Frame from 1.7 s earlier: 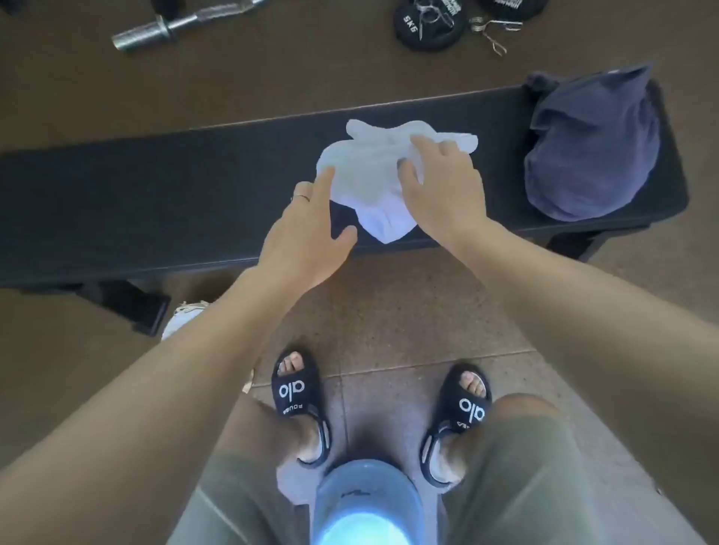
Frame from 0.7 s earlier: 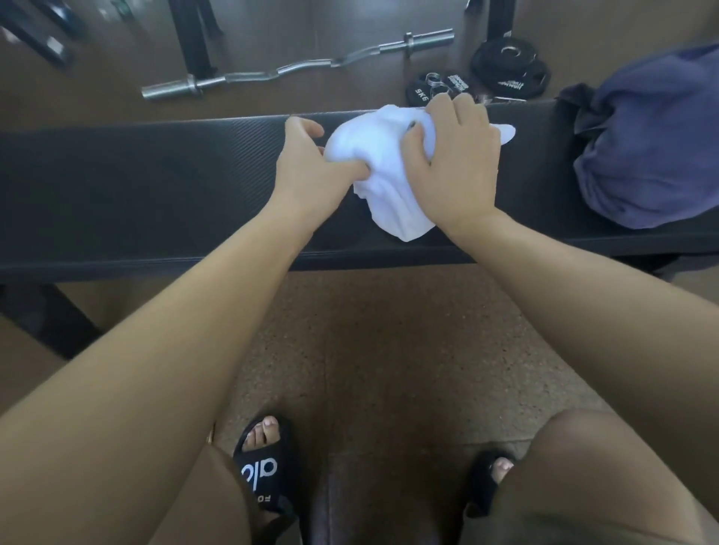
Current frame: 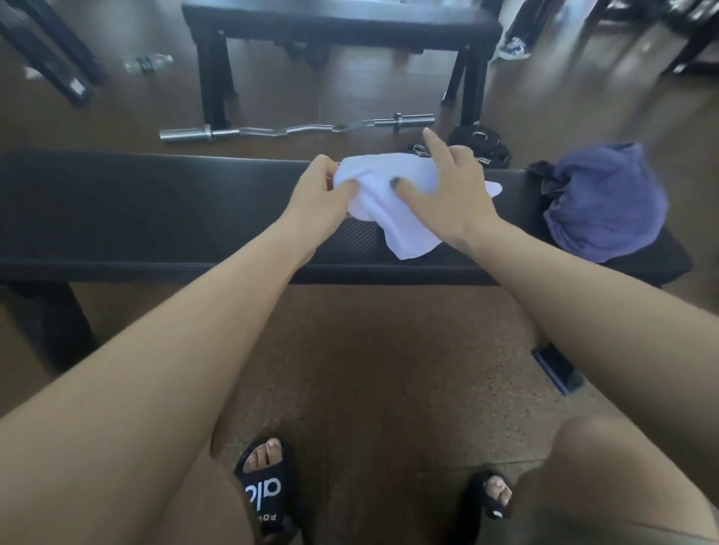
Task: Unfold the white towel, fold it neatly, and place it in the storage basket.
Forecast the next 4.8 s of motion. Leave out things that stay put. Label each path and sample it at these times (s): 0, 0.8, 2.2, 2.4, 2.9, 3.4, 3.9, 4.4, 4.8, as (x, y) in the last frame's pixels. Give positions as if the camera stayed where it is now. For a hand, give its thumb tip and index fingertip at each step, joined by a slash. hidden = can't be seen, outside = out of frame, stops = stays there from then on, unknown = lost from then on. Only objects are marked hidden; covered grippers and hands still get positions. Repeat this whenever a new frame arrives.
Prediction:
white towel: (388, 200) (394, 212) (394, 208) (395, 202) (391, 207) (378, 201) (378, 193) (314, 198) (332, 195)
crumpled white cloth: (493, 189) (493, 189) (493, 189) (493, 189) (493, 189) (493, 189) (461, 183) (440, 200) (451, 192)
left hand: (356, 186)/(343, 186) (370, 202)/(366, 184) (382, 198)/(389, 195) (360, 192)/(367, 192) (390, 183)/(398, 191) (358, 154)/(384, 168) (342, 151)/(364, 157) (254, 139)/(281, 121) (301, 134)/(313, 141)
right hand: (398, 178)/(427, 131) (421, 197)/(429, 160) (418, 155)/(404, 155) (450, 177)/(473, 165) (443, 194)/(422, 187) (427, 193)/(415, 196) (455, 197)/(452, 196) (497, 189)/(526, 192) (418, 217)/(414, 195)

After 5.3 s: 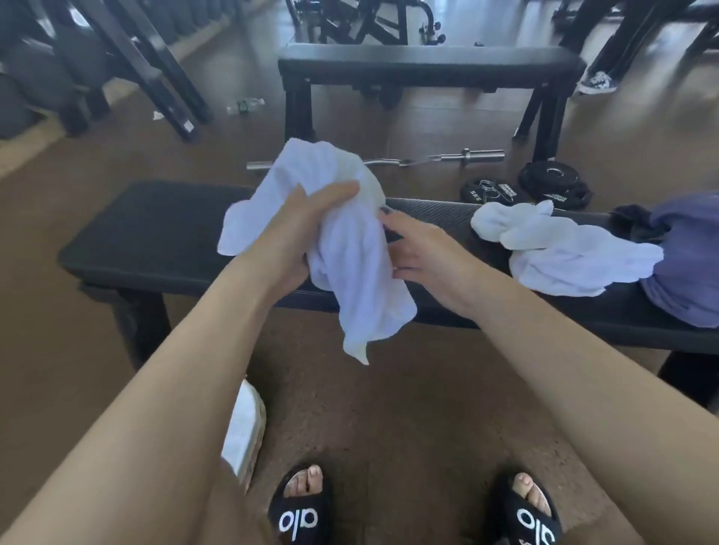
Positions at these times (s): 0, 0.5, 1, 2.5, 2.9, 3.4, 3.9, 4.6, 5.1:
white towel: (335, 238) (323, 276) (350, 225) (333, 271) (345, 216) (351, 262) (349, 231) (347, 268) (345, 271)
left hand: (355, 185)/(350, 189) (256, 182)/(272, 206) (277, 149)/(279, 160) (290, 201)/(291, 181) (277, 117)/(280, 79) (308, 192)/(303, 174) (281, 163)/(290, 147) (305, 248)/(306, 246) (276, 222)/(265, 243)
right hand: (376, 216)/(362, 232) (368, 223)/(360, 187) (396, 149)/(402, 150) (400, 215)/(407, 195) (439, 121)/(437, 111) (429, 187)/(423, 178) (428, 161)/(419, 136) (397, 240)/(405, 236) (413, 233)/(427, 224)

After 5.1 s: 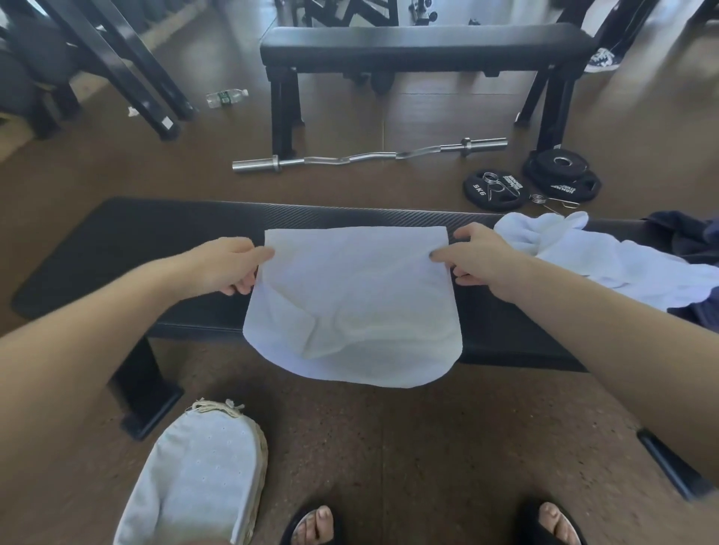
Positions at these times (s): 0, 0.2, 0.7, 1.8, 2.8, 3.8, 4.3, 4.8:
white towel: (355, 303) (356, 304) (359, 292) (369, 286) (370, 288) (367, 298) (369, 309) (371, 312)
left hand: (273, 251)/(261, 275) (290, 252)/(268, 263) (288, 222)/(291, 207) (301, 237)/(290, 244) (270, 307)/(280, 301) (263, 328)/(277, 329) (261, 334)/(271, 339) (258, 325)/(263, 323)
right hand: (433, 257)/(447, 244) (428, 240)/(446, 242) (443, 227)/(442, 193) (452, 247)/(463, 229) (454, 324)/(452, 315) (446, 363)/(448, 350) (445, 372)/(439, 360) (440, 390)/(442, 374)

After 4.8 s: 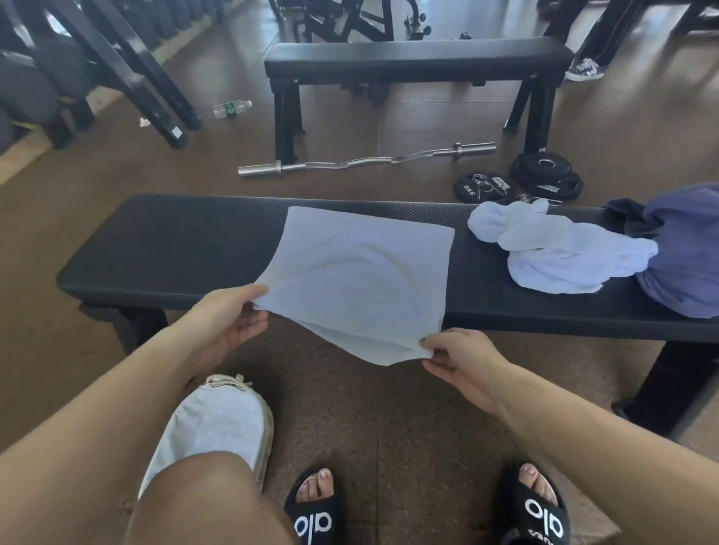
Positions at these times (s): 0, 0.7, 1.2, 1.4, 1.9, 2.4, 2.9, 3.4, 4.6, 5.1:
white towel: (362, 281) (370, 191) (374, 193) (378, 187) (383, 173) (389, 183) (394, 237) (392, 262) (396, 174) (391, 205)
left hand: (268, 290)/(272, 290) (255, 122)/(251, 121) (265, 117)/(260, 116) (262, 126)/(260, 113) (256, 115)/(255, 123) (256, 100)/(259, 121) (338, 128)/(349, 120) (418, 159)/(391, 157) (324, 65)/(322, 93) (317, 93)/(348, 100)
right hand: (421, 345)/(423, 335) (492, 139)/(487, 124) (497, 151)/(493, 126) (495, 119)/(493, 124) (530, 87)/(511, 93) (534, 97)/(518, 111) (467, 149)/(462, 141) (434, 135)/(400, 153) (452, 109)/(469, 76) (475, 110)/(470, 100)

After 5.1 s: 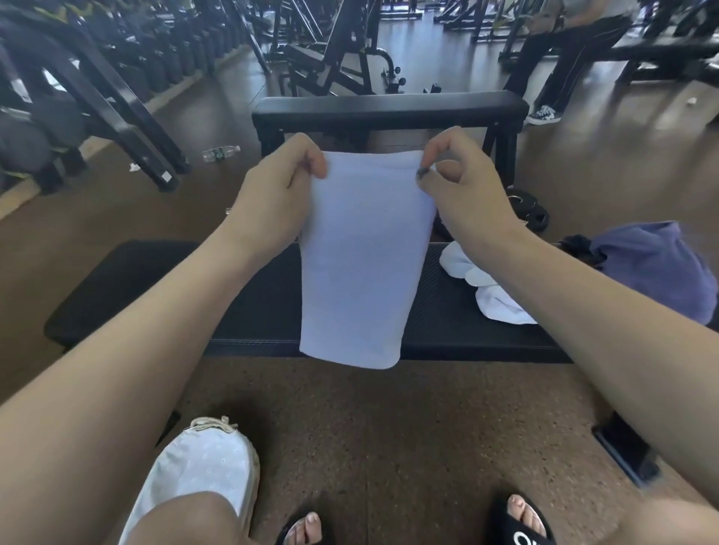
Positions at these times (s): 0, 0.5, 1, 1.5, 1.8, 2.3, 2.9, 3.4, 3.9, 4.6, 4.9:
white towel: (362, 254) (366, 259) (368, 282) (365, 277) (374, 283) (373, 274) (368, 262) (371, 259) (368, 255) (365, 255) (362, 258)
left hand: (295, 165)/(322, 170) (339, 218)/(329, 187) (330, 253)/(327, 210) (338, 223)/(335, 234) (335, 216)/(331, 211) (337, 232)/(342, 215) (337, 239)/(343, 219) (326, 209)/(326, 233) (332, 227)/(343, 230) (325, 243)/(350, 226) (326, 264)/(348, 247)
right hand: (427, 175)/(422, 168) (419, 223)/(407, 181) (412, 243)/(399, 219) (414, 228)/(401, 231) (419, 216)/(412, 199) (402, 252)/(404, 207) (407, 239)/(398, 225) (410, 212)/(411, 203) (398, 241)/(398, 197) (398, 258)/(395, 185) (402, 268)/(390, 203)

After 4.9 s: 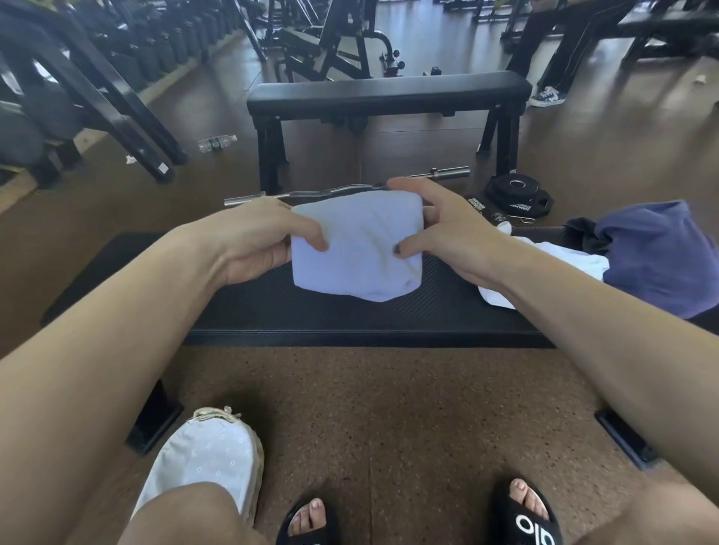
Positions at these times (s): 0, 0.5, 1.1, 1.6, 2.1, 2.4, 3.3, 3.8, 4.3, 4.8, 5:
white towel: (358, 245) (357, 229) (345, 229) (349, 224) (345, 236) (355, 244) (359, 250) (365, 262) (362, 263) (370, 271) (366, 272)
left hand: (321, 251)/(344, 234) (324, 201)/(338, 208) (310, 201)/(324, 189) (308, 206)/(311, 192) (334, 222)/(327, 206) (334, 238)/(344, 226) (331, 266)/(347, 245) (342, 261)/(337, 237) (331, 261)/(326, 244) (335, 270)/(341, 263) (323, 266)/(337, 264)
right hand: (400, 255)/(387, 187) (400, 220)/(388, 212) (379, 247)/(382, 205) (411, 226)/(399, 209) (407, 229)/(404, 216) (409, 219)/(413, 218) (414, 217)/(411, 216) (407, 250)/(403, 243) (407, 259)/(408, 254) (423, 261)/(421, 251) (407, 280)/(399, 264)

